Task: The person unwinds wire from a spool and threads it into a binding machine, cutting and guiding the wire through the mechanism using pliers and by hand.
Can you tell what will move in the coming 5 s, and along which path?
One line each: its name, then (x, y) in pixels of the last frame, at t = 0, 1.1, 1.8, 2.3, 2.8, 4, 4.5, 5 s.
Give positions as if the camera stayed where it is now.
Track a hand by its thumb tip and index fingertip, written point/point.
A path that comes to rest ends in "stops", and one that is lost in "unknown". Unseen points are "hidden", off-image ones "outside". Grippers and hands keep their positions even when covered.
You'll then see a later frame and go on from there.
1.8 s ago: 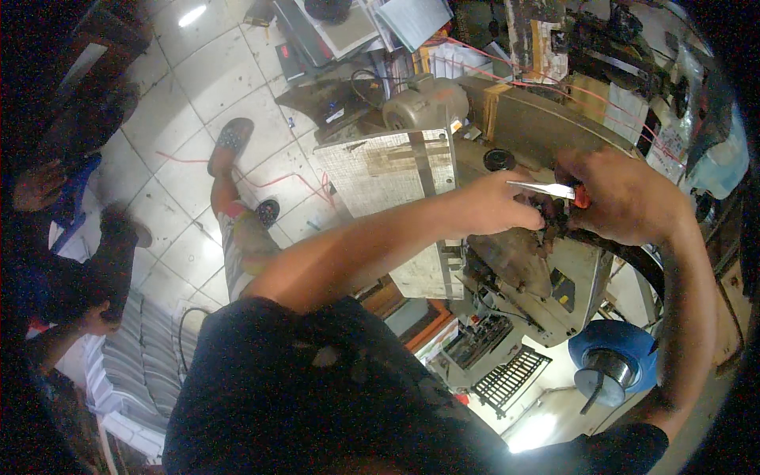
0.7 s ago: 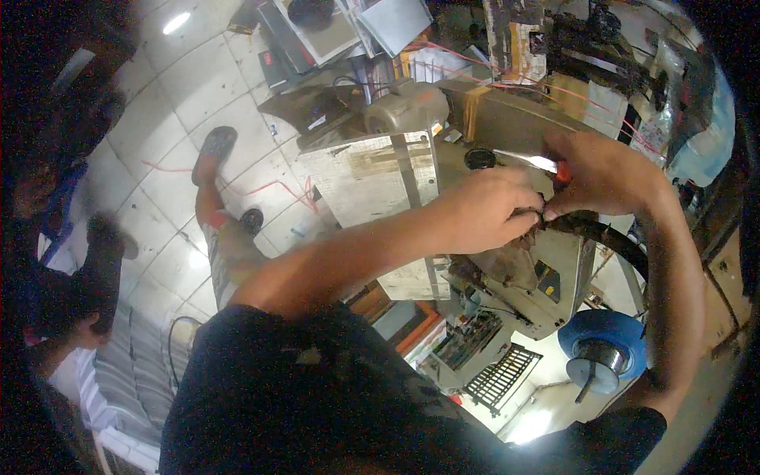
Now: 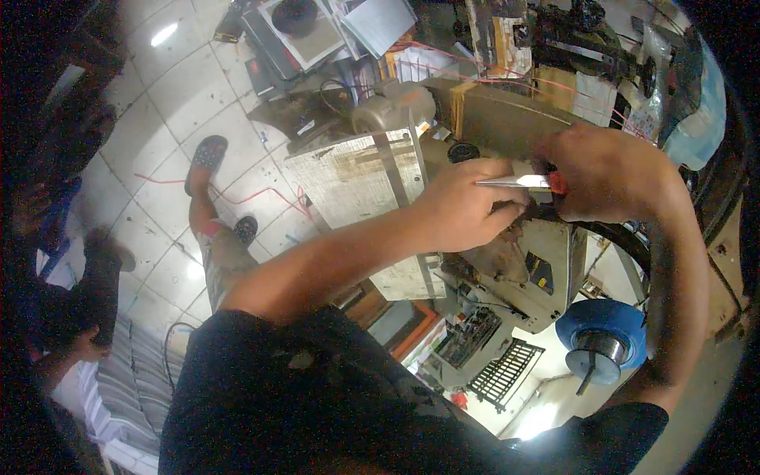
orange-handled needle-nose pliers: (549, 183) (532, 182) (535, 180) (539, 150) hidden (445, 286) (433, 265) (415, 263)
thin metal binding wire: (531, 202) hidden (515, 198) (530, 191) (538, 188) (544, 200) stops
left hand: (511, 212)/(517, 202) (508, 206)/(517, 200) (502, 210)/(512, 193) (513, 203)/(519, 188) (523, 192)/(524, 177) (531, 198)/(535, 186) (525, 197)/(524, 187) (529, 203)/(536, 192)
right hand: (573, 204)/(562, 174) (546, 196)/(534, 168) (548, 192)/(539, 167) (545, 174)/(539, 139) (681, 175)/(698, 114) (410, 305)/(430, 260) (403, 273)/(427, 241) (393, 270)/(413, 247)

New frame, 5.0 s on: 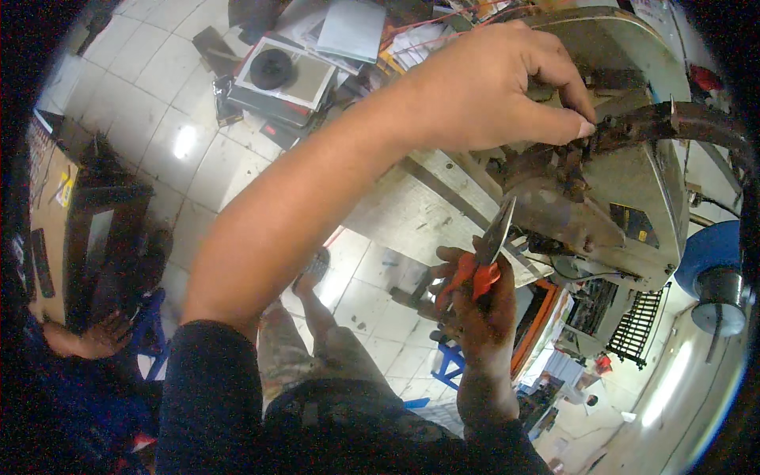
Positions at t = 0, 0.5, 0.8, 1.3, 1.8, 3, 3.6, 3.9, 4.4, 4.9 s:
orange-handled needle-nose pliers: (480, 268) (503, 238) (497, 227) (497, 225) (496, 224) (497, 221) (495, 222) (493, 222) (495, 224) (490, 228)
thin metal binding wire: (597, 128) (597, 130) hidden hidden hidden (628, 119) (625, 118) (629, 119) (612, 125) (621, 113)
left hand: (576, 137)/(580, 116) (582, 136)/(583, 103) (589, 137)/(570, 130) (607, 128)/(567, 106) (623, 114)/(589, 106) (625, 114)/(612, 88) (632, 131)/(619, 102) (627, 135)/(622, 108) (604, 137)/(603, 114) (615, 120)/(613, 89)
right hand: (455, 286)/(473, 249) (533, 247)/(475, 202) (494, 250)/(485, 192) (474, 251)/(490, 192) (472, 249)/(490, 194) (473, 249)/(497, 194) (470, 248)/(494, 195) (467, 248)/(491, 196) (476, 251)/(488, 197) (475, 260)/(490, 201)

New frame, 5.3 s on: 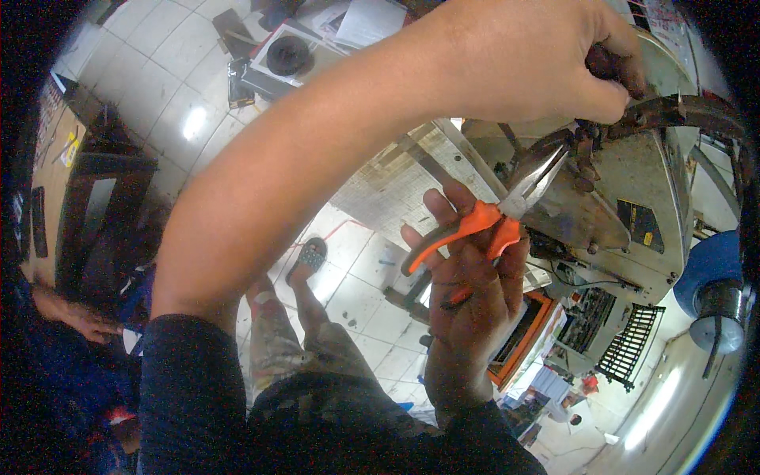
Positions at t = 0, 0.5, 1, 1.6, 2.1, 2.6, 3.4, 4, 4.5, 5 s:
orange-handled needle-nose pliers: (494, 220) (494, 223) (505, 210) (511, 206) (494, 195) (496, 203) (504, 219) (501, 222) (500, 213) (513, 206)
thin metal binding wire: (632, 102) (622, 109) (610, 111) (607, 114) (606, 115) hidden hidden (619, 105) (610, 111) (610, 118)
left hand: (627, 116)/(627, 93) (615, 100)/(601, 82) (607, 116)/(606, 74) (601, 125)/(627, 95) (606, 127)/(631, 108) (621, 118)/(601, 104) (621, 111)/(609, 100) (611, 109)/(599, 89) (609, 118)/(593, 92) (609, 124)/(591, 105)
right hand: (474, 246)/(498, 193) (472, 245)/(496, 195) (522, 250)/(497, 182) (504, 226)/(500, 182) (471, 204)/(480, 179) (495, 224)/(478, 186) (505, 243)/(493, 198) (490, 246)/(491, 203) (501, 240)/(495, 186) (515, 225)/(501, 185)

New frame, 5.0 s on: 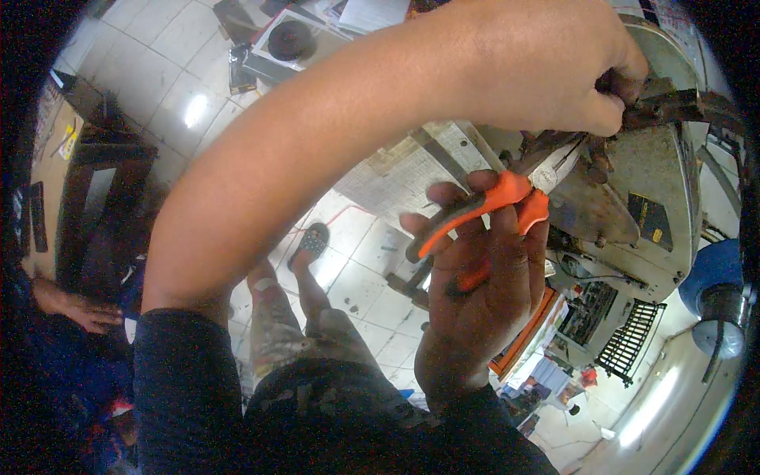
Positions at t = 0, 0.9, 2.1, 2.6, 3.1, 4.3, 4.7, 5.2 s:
orange-handled needle-nose pliers: (522, 194) (509, 192) (483, 207) (463, 213) (453, 252) (467, 184) (493, 210) (460, 155)
thin metal binding wire: (626, 107) hidden (557, 134) (562, 133) (541, 135) (458, 143) (472, 139) (443, 122)
left hand: (626, 113)/(607, 92) (621, 113)/(596, 89) (536, 139)/(543, 125) (518, 154)/(543, 135) (507, 159)/(528, 138) (443, 151)/(452, 135) (443, 140)/(455, 130) (402, 129)/(435, 118)
right hand: (525, 214)/(510, 172) (490, 184)/(505, 176) (465, 194)/(481, 185) (447, 199)/(466, 193) (435, 260)/(453, 247) (458, 221)/(494, 176) (473, 243)/(493, 203) (443, 185)/(478, 166)

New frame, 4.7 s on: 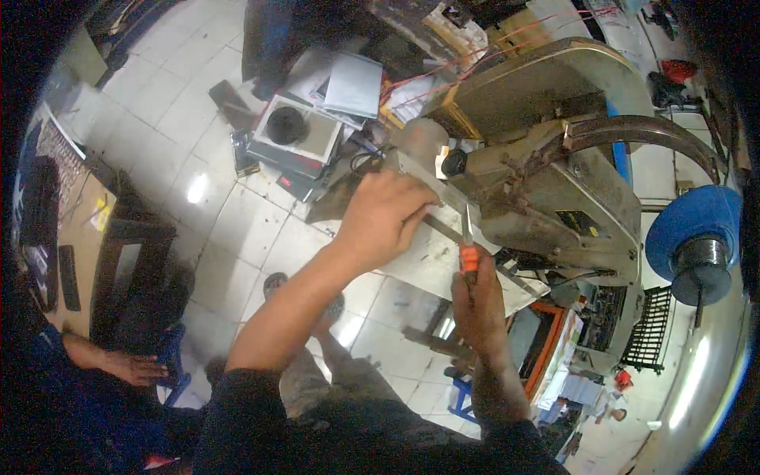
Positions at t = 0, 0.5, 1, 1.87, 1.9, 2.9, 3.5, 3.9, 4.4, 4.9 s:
orange-handled needle-nose pliers: (469, 252) (435, 217) (436, 221) (415, 325) (416, 326) (417, 322) (453, 295) (460, 310) (492, 293) (483, 275)
thin metal binding wire: (439, 205) (417, 198) (446, 192) (493, 183) (494, 182) (486, 185) (472, 198) (472, 207) (474, 196) (478, 207)
left hand: (420, 210)/(426, 202) (391, 209)/(410, 197) (460, 199)/(461, 187) (464, 205)/(482, 186) (464, 205)/(482, 186) (457, 206)/(481, 185) (446, 224)/(465, 199) (447, 234)/(464, 212) (453, 220)/(469, 198) (459, 218)/(472, 205)
right hand: (459, 280)/(469, 246) (426, 242)/(450, 222) (429, 243)/(444, 222) (414, 342)/(415, 328) (415, 341)/(417, 328) (415, 335)/(418, 322) (444, 316)/(457, 292) (453, 327)/(467, 307) (474, 303)/(488, 295) (474, 281)/(483, 282)

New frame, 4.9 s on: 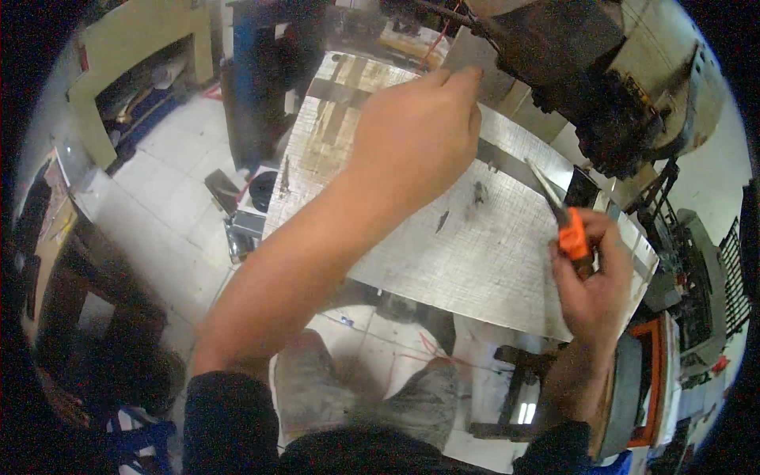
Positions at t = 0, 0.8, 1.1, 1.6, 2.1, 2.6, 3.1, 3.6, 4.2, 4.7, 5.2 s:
orange-handled needle-nose pliers: (569, 226) (554, 147) (555, 121) (541, 106) (559, 156) (552, 144) (567, 162) (490, 388) (403, 359) (383, 364) hidden
thin metal binding wire: (483, 68) (494, 132) (505, 147) (514, 119) (523, 89) (525, 93) (518, 114) hidden hidden hidden hidden
left hand: (468, 106)/(475, 76) (474, 177)/(483, 135) (480, 194)/(492, 151) (478, 174)/(469, 134) (471, 87)/(492, 79) (479, 122)/(500, 113) (472, 123)/(506, 106) (484, 84)/(477, 78) (473, 96)/(472, 92) (465, 96)/(470, 88) (458, 100)/(468, 90)
right hand: (558, 250)/(575, 239) (567, 181)/(579, 162) (581, 159)/(589, 142) (573, 140)/(576, 124) (587, 186)/(587, 169) (587, 163)/(586, 144) (593, 188)/(599, 161) (494, 410)/(505, 389) (397, 364)/(406, 358) (387, 362)/(393, 353) (390, 355)/(395, 348)

